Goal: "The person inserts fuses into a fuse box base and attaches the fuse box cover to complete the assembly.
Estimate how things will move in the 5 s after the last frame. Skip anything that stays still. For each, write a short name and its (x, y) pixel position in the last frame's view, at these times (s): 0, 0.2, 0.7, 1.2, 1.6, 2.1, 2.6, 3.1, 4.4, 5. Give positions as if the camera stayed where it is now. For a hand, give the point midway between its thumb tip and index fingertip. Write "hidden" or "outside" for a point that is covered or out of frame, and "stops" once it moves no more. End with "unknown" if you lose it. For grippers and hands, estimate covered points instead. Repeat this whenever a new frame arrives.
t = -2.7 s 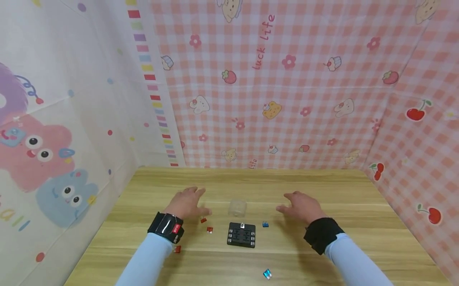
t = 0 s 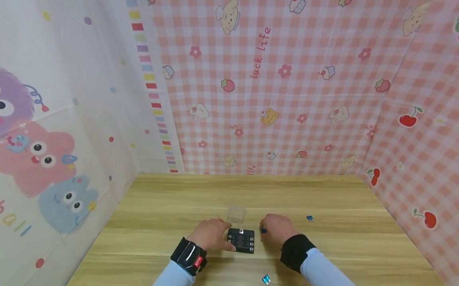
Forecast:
blue blade fuse: (264, 230) (263, 230) (263, 231) (263, 232) (262, 232) hidden hidden hidden (258, 229) (252, 226)
right hand: (260, 228) (260, 229) (260, 229) (261, 229) (261, 230) (261, 230) (263, 230) (262, 230) (256, 225) (250, 224)

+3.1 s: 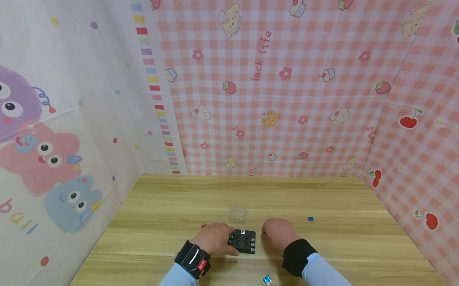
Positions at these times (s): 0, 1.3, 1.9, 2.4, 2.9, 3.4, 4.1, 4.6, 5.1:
blue blade fuse: hidden (259, 230) (254, 227) (250, 228) (249, 230) (249, 231) (248, 232) (248, 232) hidden
right hand: (263, 231) (258, 226) (252, 225) (249, 226) (249, 227) (248, 229) stops

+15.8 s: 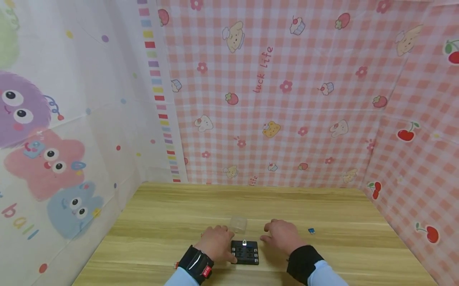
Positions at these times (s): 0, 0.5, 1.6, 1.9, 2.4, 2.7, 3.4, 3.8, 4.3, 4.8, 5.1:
right hand: (261, 231) (280, 226) (307, 223) (307, 224) (304, 227) (306, 228) (309, 228) stops

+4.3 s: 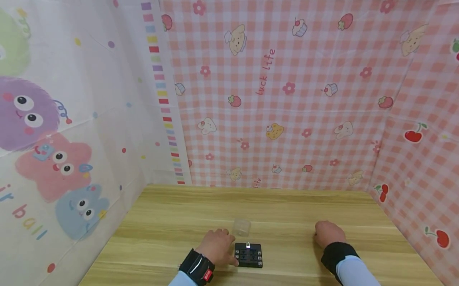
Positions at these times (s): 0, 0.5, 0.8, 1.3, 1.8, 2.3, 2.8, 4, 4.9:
blue blade fuse: hidden hidden hidden hidden hidden hidden (308, 232) (292, 233) (284, 237)
right hand: (312, 231) (313, 230) (314, 230) (314, 231) (313, 230) (310, 228) (306, 227) (287, 229) (280, 232)

